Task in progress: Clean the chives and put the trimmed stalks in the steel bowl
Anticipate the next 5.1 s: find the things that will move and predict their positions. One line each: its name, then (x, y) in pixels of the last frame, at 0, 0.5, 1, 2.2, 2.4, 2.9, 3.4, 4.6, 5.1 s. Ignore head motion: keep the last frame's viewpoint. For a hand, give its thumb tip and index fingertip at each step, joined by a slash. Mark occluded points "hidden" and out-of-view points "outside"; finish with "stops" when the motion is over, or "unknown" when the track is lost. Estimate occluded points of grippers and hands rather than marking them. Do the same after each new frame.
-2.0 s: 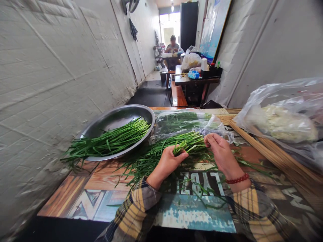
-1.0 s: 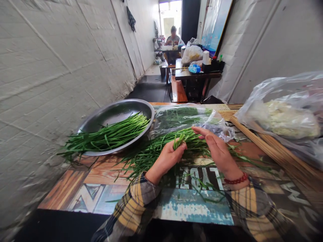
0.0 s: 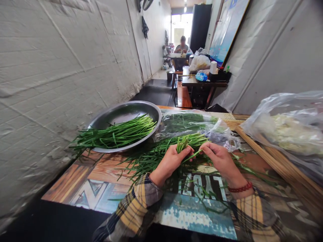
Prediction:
bunch of green chives: (181, 145) (185, 148) (186, 147) (186, 151) (187, 149) (185, 150) (185, 150) (180, 144) (187, 149)
left hand: (194, 148)/(194, 154) (198, 154)/(193, 158) (198, 154)/(193, 155) (192, 154)/(190, 157) (192, 153)/(191, 156) (191, 153)/(190, 157) (192, 153)/(191, 156) (190, 147)/(190, 145) (196, 153)/(192, 155)
right hand: (203, 147)/(201, 153) (211, 141)/(205, 146) (197, 152)/(197, 138) (210, 141)/(207, 146) (198, 151)/(198, 150) (217, 139)/(214, 147) (204, 147)/(204, 149) (209, 144)/(208, 147) (198, 151)/(198, 143)

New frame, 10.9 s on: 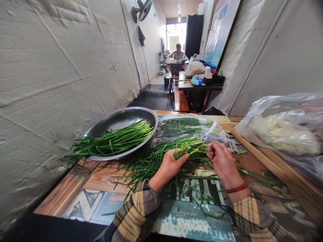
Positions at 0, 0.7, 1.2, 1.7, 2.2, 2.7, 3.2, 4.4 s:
bunch of green chives: (181, 152) (189, 158) (193, 160) (179, 146) (176, 160) (188, 156) (186, 142) (204, 165)
left hand: (188, 156)/(186, 162) (192, 161)/(189, 168) (191, 167)/(192, 167) (186, 143)/(188, 145) (188, 126)/(188, 122) (189, 151)/(184, 127) (170, 160)/(171, 162) (181, 188)/(186, 186)
right hand: (209, 142)/(208, 148) (200, 152)/(196, 152) (203, 178)/(193, 142) (191, 155)/(190, 132) (171, 148)/(170, 124) (195, 120)/(199, 126) unknown

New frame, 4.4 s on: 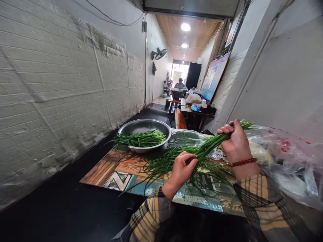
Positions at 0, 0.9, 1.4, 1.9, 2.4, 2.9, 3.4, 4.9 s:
bunch of green chives: (208, 146) (210, 148) (218, 149) (216, 151) (211, 146) (212, 141) (210, 142) (210, 148)
left hand: (195, 159)/(198, 160) (188, 146)/(193, 143) (183, 157)/(188, 161) (197, 168)/(197, 167) (194, 164)/(191, 171) (179, 160)/(180, 166) (190, 162)/(190, 169) (199, 179)/(200, 178)
right hand: (233, 119)/(232, 125) (231, 116)/(231, 122) (242, 119)/(242, 125) (243, 120)/(241, 125) (235, 120)/(234, 124) (239, 111)/(235, 120) (236, 114)/(232, 121) (234, 121)/(233, 127)

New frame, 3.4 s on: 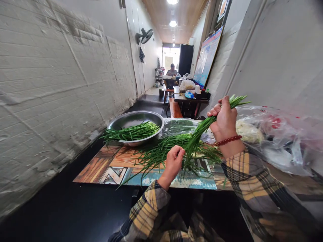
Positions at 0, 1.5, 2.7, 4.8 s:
bunch of green chives: (202, 128) (202, 134) (204, 136) (223, 115)
left hand: (183, 150)/(184, 157) (192, 165)/(194, 164) (185, 161)/(188, 166) (174, 153)/(176, 159)
right hand: (227, 95)/(222, 104) (225, 104)/(224, 110) (224, 105)/(222, 112) (257, 90)/(253, 97)

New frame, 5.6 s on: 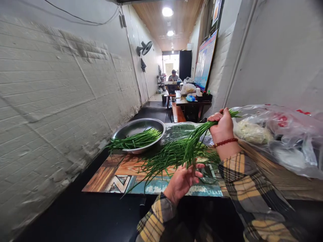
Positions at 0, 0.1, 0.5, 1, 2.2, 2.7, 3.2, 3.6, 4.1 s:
bunch of green chives: (199, 134) (198, 135) (195, 138) (194, 140) (177, 167) (171, 167) (170, 165) (172, 161) (136, 141)
left hand: (195, 168)/(198, 161) (192, 170)/(196, 165) (191, 174)/(190, 173) (181, 167)/(178, 172) (185, 163)/(186, 161) (180, 155)/(178, 161) (169, 146)/(170, 148) (170, 151)/(173, 152) (137, 124)/(137, 130)
right hand: (224, 109)/(222, 112) (223, 109)/(222, 113) (220, 110)/(218, 114) (214, 110)/(214, 116) (174, 144)/(170, 154) (189, 129)/(176, 127) unknown

